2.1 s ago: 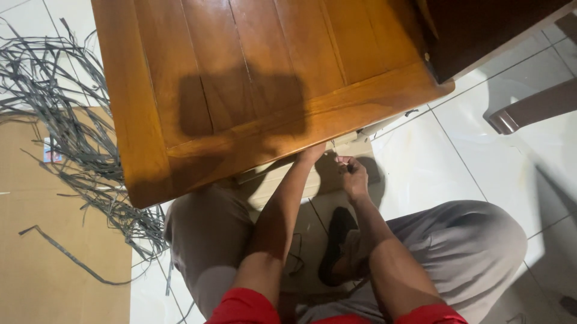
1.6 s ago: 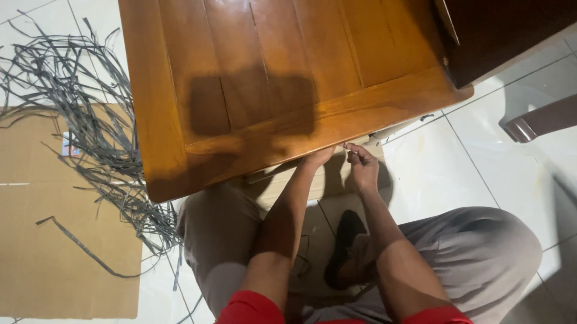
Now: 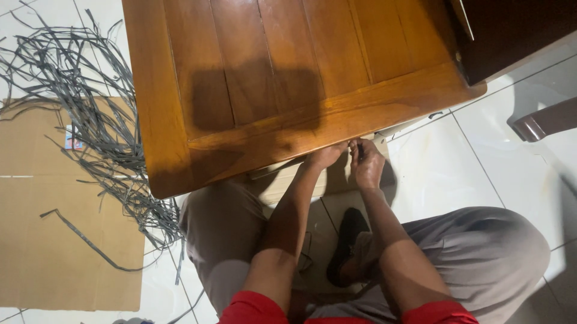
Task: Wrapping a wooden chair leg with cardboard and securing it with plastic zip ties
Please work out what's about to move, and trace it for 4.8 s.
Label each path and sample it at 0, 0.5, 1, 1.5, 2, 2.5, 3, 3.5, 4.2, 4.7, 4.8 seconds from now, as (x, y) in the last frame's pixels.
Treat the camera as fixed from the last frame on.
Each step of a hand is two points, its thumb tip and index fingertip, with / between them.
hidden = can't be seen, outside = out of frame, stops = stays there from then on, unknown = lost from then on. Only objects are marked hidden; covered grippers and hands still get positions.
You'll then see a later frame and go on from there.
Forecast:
short black plastic tie: hidden hidden hidden hidden hidden hidden hidden hidden (225, 211) (247, 195) (260, 191)
small metal cutting tool: hidden hidden hidden hidden hidden hidden (332, 180) (311, 188) (285, 197) (285, 196) (281, 198)
left hand: (342, 141)/(344, 143) (345, 139)/(342, 142) (343, 144)/(344, 142) (339, 138)/(343, 139) (339, 136)/(343, 137) (341, 135)/(343, 135) (337, 139)/(338, 139) (329, 172)/(335, 165) (251, 213)/(246, 209) (253, 198)/(253, 198) (260, 194)/(259, 194)
right hand: (355, 144)/(352, 145) (357, 142)/(354, 146) (355, 142)/(354, 147) (353, 150)/(353, 156) (349, 158)/(347, 160) (348, 162)/(344, 158) (328, 179)/(331, 183) (321, 191)/(323, 186) (276, 198)/(278, 195) (281, 198)/(281, 194) (277, 195)/(275, 191)

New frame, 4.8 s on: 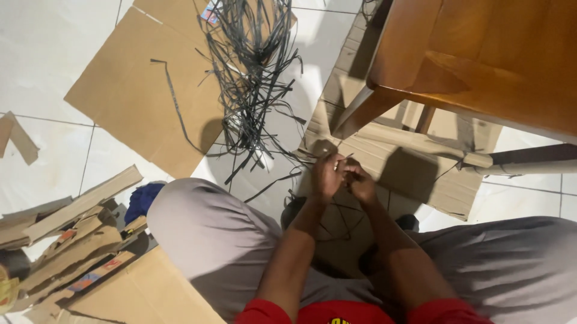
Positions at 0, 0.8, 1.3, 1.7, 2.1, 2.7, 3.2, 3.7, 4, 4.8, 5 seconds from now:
short black plastic tie: (339, 158) (324, 139) (350, 143) (399, 146) (410, 134) (410, 137) hidden hidden hidden (420, 150) (421, 157)
small metal cutting tool: (348, 176) (354, 161) (366, 171) (388, 176) (404, 171) (408, 179) (409, 172) (410, 175) (404, 176) hidden hidden
left hand: (344, 160)/(343, 160) (321, 135)/(321, 137) (353, 142)/(354, 147) (401, 150)/(401, 147) (421, 136)/(424, 135) (412, 154)/(419, 144) (413, 154)/(423, 144) (420, 145)/(410, 145) (419, 145)/(405, 149) (420, 152)/(421, 153) (424, 150)/(427, 153)
right hand: (347, 171)/(346, 167) (363, 167)/(364, 168) (370, 164)/(368, 166) (387, 167)/(386, 175) (410, 169)/(405, 171) (416, 174)/(405, 180) (436, 151)/(431, 154) (438, 145)/(429, 151) (432, 147)/(424, 151) (424, 154)/(414, 157) (415, 161)/(410, 165)

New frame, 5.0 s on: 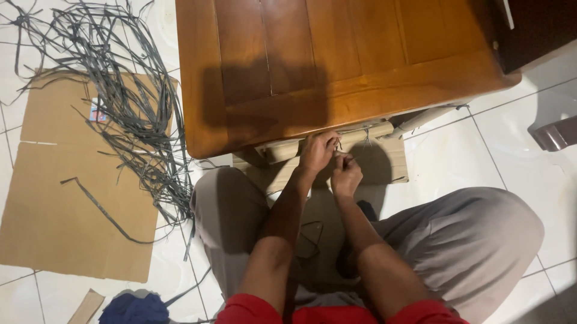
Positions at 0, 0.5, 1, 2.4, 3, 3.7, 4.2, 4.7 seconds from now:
short black plastic tie: (339, 147) (342, 144) (342, 139) (346, 136) (338, 140) (343, 135) (339, 140) (342, 136)
left hand: (337, 141)/(340, 142) (339, 144)/(340, 141) (340, 143)/(341, 139) (339, 138)/(340, 136) (327, 129)/(324, 127) (341, 138)/(340, 137) (337, 139)/(333, 139) (339, 142)/(343, 137)
right hand: (338, 152)/(336, 157) (335, 150)/(337, 154) (343, 141)/(342, 142) (352, 138)/(348, 146) (344, 154)/(341, 150) (348, 144)/(341, 140) (343, 137)/(342, 143) (347, 140)/(348, 144)

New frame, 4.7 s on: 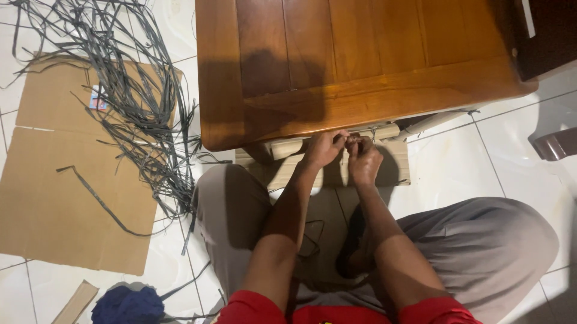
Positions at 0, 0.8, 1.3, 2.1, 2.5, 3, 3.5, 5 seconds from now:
left hand: (345, 142)/(348, 137) (344, 140)/(347, 135) (344, 140)/(347, 135) (344, 146)/(348, 139) (343, 142)/(345, 138) (335, 141)/(334, 145) (334, 140)/(334, 144) (287, 191)/(282, 178)
right hand: (354, 141)/(354, 144) (351, 138)/(356, 138) (351, 138)/(352, 139) (350, 142)/(347, 141) (349, 143)/(347, 144) (347, 154)/(344, 160) (351, 156)/(349, 159) (305, 190)/(309, 183)

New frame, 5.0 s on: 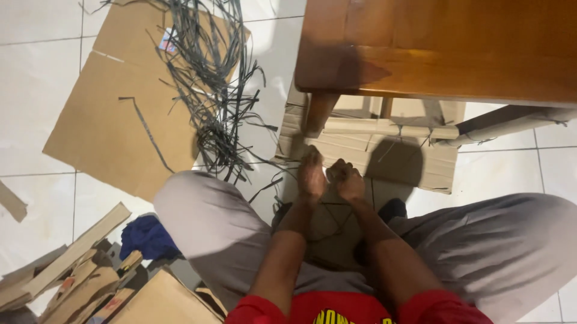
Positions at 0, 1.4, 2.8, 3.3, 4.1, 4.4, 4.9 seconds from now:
short black plastic tie: (296, 164) (349, 134) (363, 135) (366, 133) stops
small metal cutting tool: hidden (362, 165) (359, 167) (362, 151) (362, 142) hidden hidden
left hand: (322, 171)/(320, 158) (358, 131)/(367, 123) (363, 124)/(369, 123) (363, 126)/(368, 126) (362, 132)/(363, 132) (364, 132)/(365, 131) (366, 130)/(367, 128)
right hand: (338, 177)/(343, 171) (360, 163)/(358, 164) (359, 140)/(365, 141) (367, 139)/(367, 138) (369, 131)/(368, 132) (373, 131)/(375, 132) (369, 137)/(367, 137)

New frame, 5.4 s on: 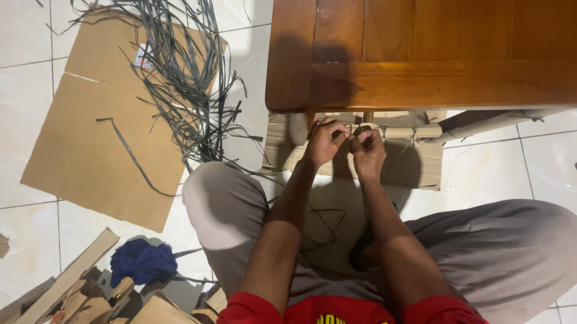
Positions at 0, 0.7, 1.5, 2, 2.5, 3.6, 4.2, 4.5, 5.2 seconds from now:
left hand: (348, 135)/(348, 132) (348, 132)/(347, 130) (347, 134)/(345, 131) (343, 120)/(340, 121) (331, 116)/(332, 121) (348, 121)/(349, 120) (340, 132)/(347, 126) (342, 131)/(345, 128) (340, 133)/(341, 130)
right hand: (354, 136)/(357, 138) (349, 140)/(346, 141) (353, 138)/(350, 138) (350, 141)/(347, 135) (348, 152)/(343, 147) (345, 135)/(345, 134) (350, 130)/(345, 134) stops

